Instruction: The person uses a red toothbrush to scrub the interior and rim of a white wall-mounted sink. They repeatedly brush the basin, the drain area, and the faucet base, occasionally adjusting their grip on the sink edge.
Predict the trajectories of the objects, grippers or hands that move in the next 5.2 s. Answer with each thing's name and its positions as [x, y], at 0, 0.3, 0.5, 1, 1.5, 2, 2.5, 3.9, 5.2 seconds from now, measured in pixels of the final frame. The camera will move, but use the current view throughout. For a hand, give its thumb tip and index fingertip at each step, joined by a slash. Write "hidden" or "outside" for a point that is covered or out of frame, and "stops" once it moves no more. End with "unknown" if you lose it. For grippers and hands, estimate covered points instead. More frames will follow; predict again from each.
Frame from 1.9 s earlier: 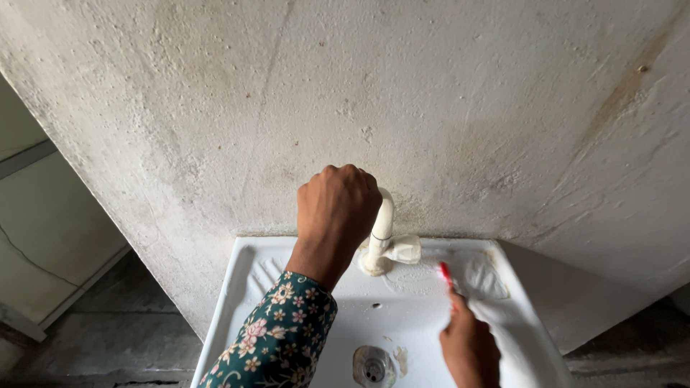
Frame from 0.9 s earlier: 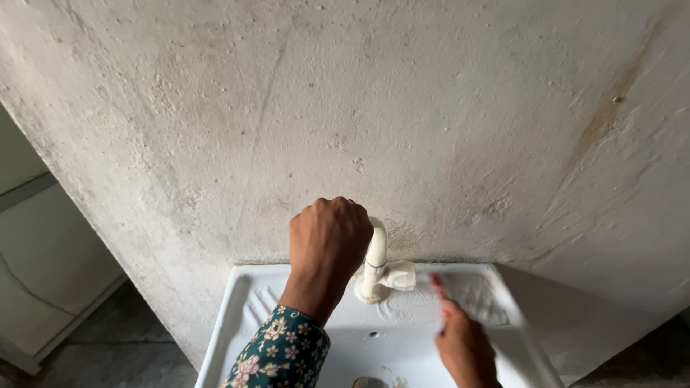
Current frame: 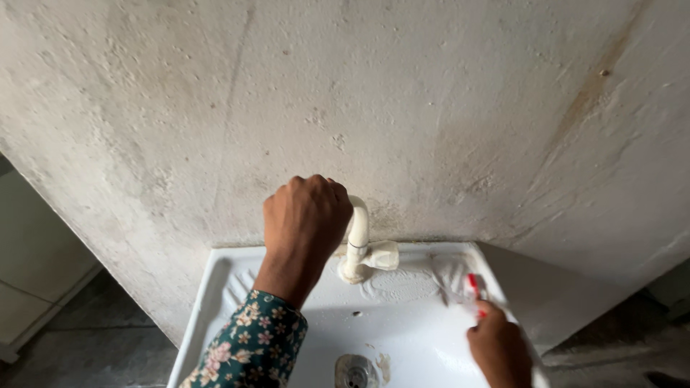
red toothbrush: [478, 299] [492, 295] [450, 311] [425, 314] [395, 311] [354, 310] [334, 296] [323, 268] [289, 298]
left hand: [331, 180]/[325, 215] [329, 181]/[325, 217] [329, 181]/[324, 218] [330, 182]/[325, 217] [333, 187]/[323, 225] [199, 296]/[193, 281] [203, 299]/[209, 276] [204, 314]/[202, 286] [203, 314]/[201, 290]
right hand: [469, 322]/[478, 302] [482, 328]/[486, 301] [458, 338]/[460, 317] [430, 346]/[430, 322] [403, 353]/[401, 319] [363, 356]/[359, 319] [340, 344]/[336, 306] [324, 297]/[327, 270] [295, 313]/[293, 301]

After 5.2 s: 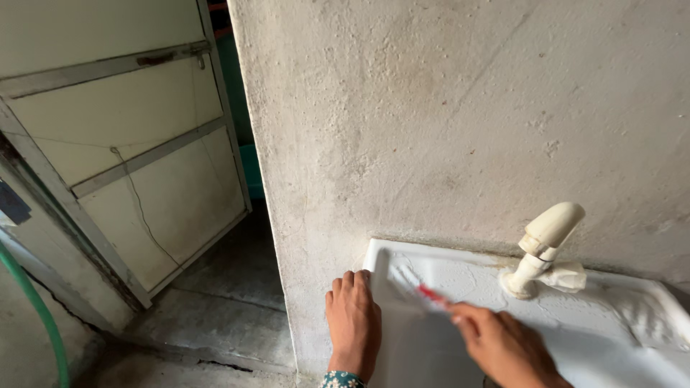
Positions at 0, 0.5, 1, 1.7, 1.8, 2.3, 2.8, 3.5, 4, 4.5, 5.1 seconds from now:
red toothbrush: [445, 304] [436, 299] [395, 329] outside outside [403, 375] [435, 310] [445, 311] [459, 281] [445, 290] [447, 305]
left hand: [362, 299]/[363, 276] [350, 290]/[353, 277] [287, 298]/[293, 287] [304, 293]/[313, 284] [286, 295]/[296, 284] [299, 292]/[310, 282] [336, 271]/[346, 264] [370, 268]/[369, 260] [370, 267]/[370, 261] [375, 275]/[368, 267] [378, 269]/[369, 262]
right hand: [453, 320]/[448, 308] [447, 324]/[442, 307] [419, 356]/[405, 341] outside outside/[401, 384] [426, 372]/[413, 359] [450, 350]/[445, 326] [453, 339]/[451, 322] [459, 304]/[460, 284] [452, 331]/[451, 292] [456, 330]/[451, 304]

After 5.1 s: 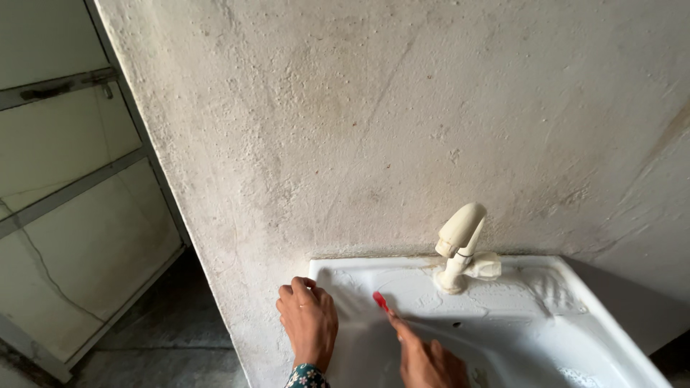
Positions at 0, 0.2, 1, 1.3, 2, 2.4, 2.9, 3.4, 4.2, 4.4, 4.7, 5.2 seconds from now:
red toothbrush: [389, 314] [447, 295] [393, 280] [406, 276] [423, 300] [409, 293] [403, 272] [407, 272] [416, 279] [403, 271] [417, 271] [432, 265]
left hand: [319, 294]/[309, 287] [317, 293]/[307, 286] [317, 296]/[302, 291] [311, 293]/[296, 291] [327, 293]/[323, 286] [414, 294]/[419, 302] [394, 271]/[385, 276] [398, 274]/[392, 273] [408, 279]/[394, 270] [393, 275]/[379, 273] [404, 273]/[393, 273] [420, 269]/[406, 269]
right hand: [401, 336]/[393, 312] [448, 320]/[443, 295] [397, 304]/[395, 278] [415, 305]/[409, 275] [429, 319]/[432, 302] [431, 314]/[421, 297] [490, 272]/[484, 260] [485, 277]/[481, 264] [479, 275]/[484, 263] [484, 271]/[483, 260] [477, 273]/[479, 262] [482, 267]/[487, 265]

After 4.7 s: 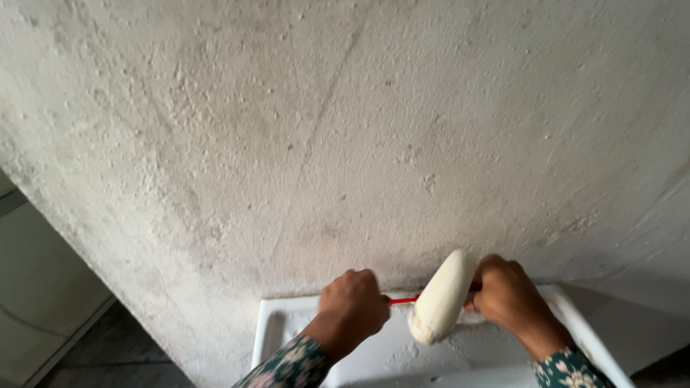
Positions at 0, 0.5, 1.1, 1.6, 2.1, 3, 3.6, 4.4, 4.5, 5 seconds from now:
red toothbrush: [392, 302] [411, 292] [403, 306] [404, 310] [389, 312] [412, 301] [391, 308] [397, 301] [403, 309] [411, 294]
left hand: [376, 307]/[364, 303] [396, 298]/[381, 295] [390, 308]/[373, 317] [396, 310]/[376, 317] [376, 311]/[357, 315] [400, 303]/[385, 301] [373, 315]/[366, 306] [386, 301]/[373, 301] [391, 307]/[376, 302] [397, 296]/[380, 290]
right hand: [462, 300]/[465, 286] [468, 294]/[474, 290] [479, 297]/[479, 289] [477, 294]/[480, 287] [472, 293]/[477, 294] [473, 288]/[477, 287] [482, 292]/[480, 284] [476, 289]/[478, 284] [476, 286]/[480, 282] [469, 283]/[473, 279]

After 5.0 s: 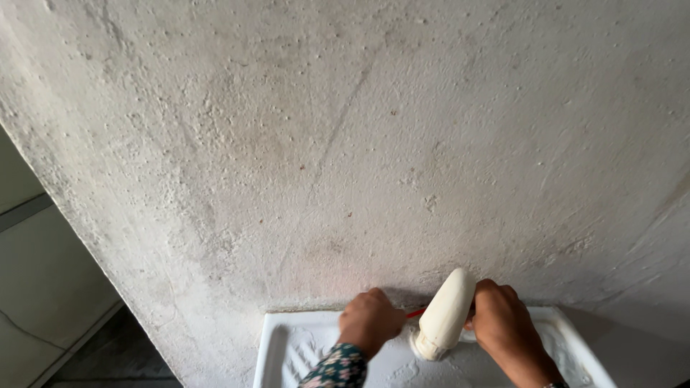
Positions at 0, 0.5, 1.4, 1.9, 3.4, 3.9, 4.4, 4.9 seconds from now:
red toothbrush: [412, 314] [402, 319] [387, 324] [381, 323] [396, 326] [341, 333] [334, 343] [397, 323]
left hand: [398, 316]/[381, 309] [387, 320]/[370, 319] [374, 324]/[359, 322] [372, 323]/[355, 324] [380, 323]/[366, 324] [329, 328]/[307, 327] [335, 340]/[349, 356] [355, 353]/[353, 345]
right hand: [469, 304]/[473, 300] [475, 312]/[477, 304] [478, 314]/[483, 306] [482, 318]/[490, 320] [471, 304]/[472, 303] [458, 305]/[465, 300] [473, 325]/[471, 311] [409, 367]/[409, 344]

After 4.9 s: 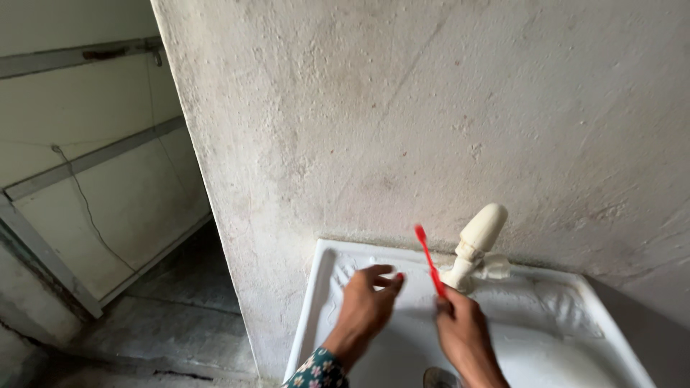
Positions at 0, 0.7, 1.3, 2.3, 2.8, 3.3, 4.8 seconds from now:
red toothbrush: [433, 272] [446, 300] [417, 308] [488, 331] [482, 304] [498, 313] [597, 362]
cream plastic swivel faucet: [479, 238] [479, 238] [479, 238] [492, 248] [491, 240] [483, 237] [487, 227]
left hand: [396, 277]/[395, 275] [318, 274]/[314, 269] [321, 276]/[316, 276] [521, 225]/[481, 245] [517, 211]/[479, 229] [504, 215]/[469, 224] [513, 234]/[491, 248]
right hand: [440, 307]/[442, 291] [447, 325]/[443, 307] [428, 343]/[428, 328] [498, 364]/[499, 344] [493, 341]/[494, 314] [509, 347]/[515, 320] outside/[598, 369]

